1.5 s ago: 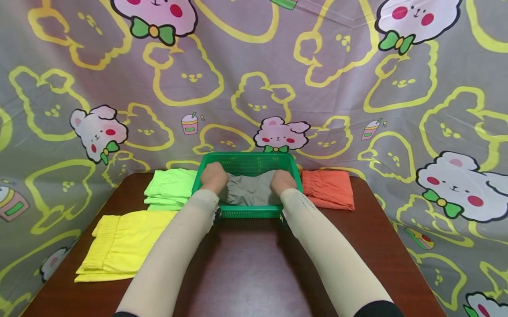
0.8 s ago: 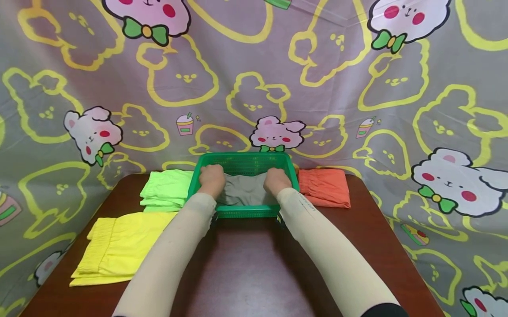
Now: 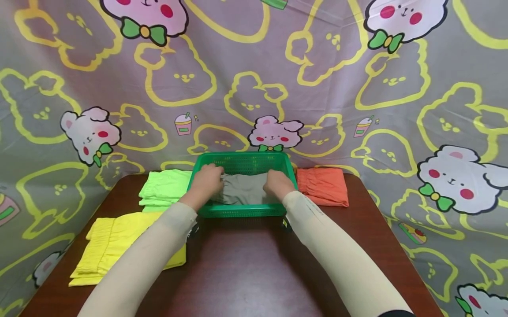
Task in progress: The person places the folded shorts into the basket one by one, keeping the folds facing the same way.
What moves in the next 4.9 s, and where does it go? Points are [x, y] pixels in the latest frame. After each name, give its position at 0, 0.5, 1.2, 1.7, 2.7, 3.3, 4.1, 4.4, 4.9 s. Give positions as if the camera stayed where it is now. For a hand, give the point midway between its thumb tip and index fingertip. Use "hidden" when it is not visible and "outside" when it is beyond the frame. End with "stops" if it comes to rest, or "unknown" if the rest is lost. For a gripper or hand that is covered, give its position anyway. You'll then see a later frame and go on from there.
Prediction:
left hand: [220, 177] [217, 179] [207, 186] [192, 202] [164, 223] [144, 229] [135, 245] stops
right hand: [269, 187] [261, 182] [256, 186] [252, 191] [224, 219] [210, 232] [183, 243] [180, 240] [167, 243]

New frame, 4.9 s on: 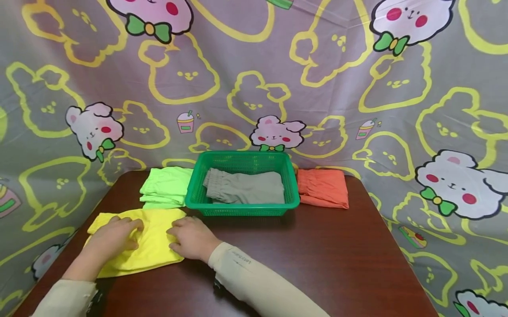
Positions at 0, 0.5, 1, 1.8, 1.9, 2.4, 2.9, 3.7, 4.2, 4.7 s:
folded yellow shorts: [134, 241] [133, 243] [133, 244] [137, 246] [137, 246] [141, 248] [144, 248] [149, 247] [150, 248] [156, 248]
left hand: [138, 241] [138, 240] [138, 241] [142, 243] [142, 243] [148, 246] [151, 248] [156, 247] [158, 248] [162, 248]
right hand: [167, 240] [168, 241] [172, 246] [174, 250] [174, 250] [181, 252] [184, 250] [189, 251] [192, 252] [197, 252]

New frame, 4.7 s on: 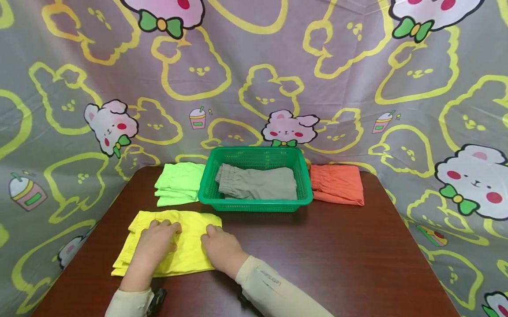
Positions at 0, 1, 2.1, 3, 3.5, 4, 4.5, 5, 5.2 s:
folded yellow shorts: [170, 241] [180, 242] [188, 242] [196, 241] [202, 241] [208, 241] [212, 241] [217, 241] [219, 241]
left hand: [176, 242] [185, 241] [194, 241] [200, 241] [207, 240] [213, 241] [217, 240] [221, 240] [223, 240]
right hand: [210, 246] [221, 247] [228, 248] [237, 249] [243, 247] [247, 247] [251, 247] [256, 247] [257, 247]

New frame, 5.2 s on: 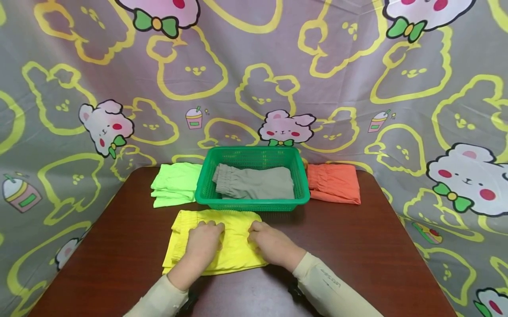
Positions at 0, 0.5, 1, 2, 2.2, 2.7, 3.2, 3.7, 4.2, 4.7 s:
folded yellow shorts: [216, 241] [221, 241] [225, 242] [235, 242] [238, 242] [242, 242] [248, 242] [253, 241] stops
left hand: [220, 240] [225, 241] [228, 241] [237, 238] [239, 238] [243, 238] [248, 238] [253, 237] [251, 243] [240, 228]
right hand: [255, 247] [259, 246] [263, 247] [273, 247] [275, 247] [279, 247] [284, 247] [290, 245] [288, 245] [285, 240]

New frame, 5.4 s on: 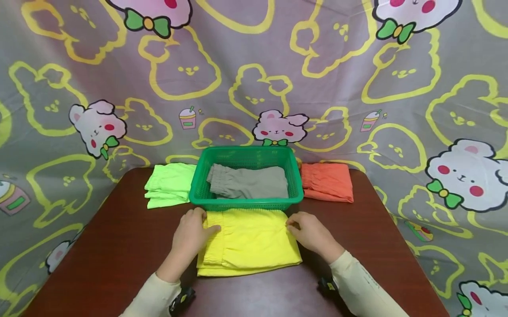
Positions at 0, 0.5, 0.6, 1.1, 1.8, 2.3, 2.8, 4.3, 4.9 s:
left hand: [212, 224] [211, 227] [211, 228] [209, 227] [202, 227] [202, 220] [202, 220] [203, 217] [204, 217]
right hand: [287, 228] [289, 231] [289, 232] [290, 232] [287, 231] [285, 229] [283, 231] [278, 236] [278, 235]

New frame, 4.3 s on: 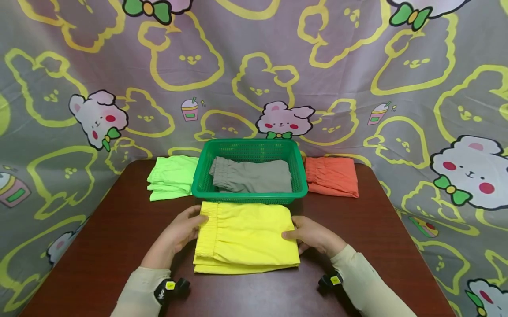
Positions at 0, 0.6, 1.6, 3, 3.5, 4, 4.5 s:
folded yellow shorts: [247, 237] [247, 238] [247, 241] [250, 226] [252, 223] [252, 219] [253, 212]
left hand: [205, 212] [207, 211] [205, 214] [207, 198] [207, 195] [207, 192] [205, 186]
right hand: [281, 232] [282, 231] [284, 231] [290, 219] [292, 215] [293, 211] [294, 205]

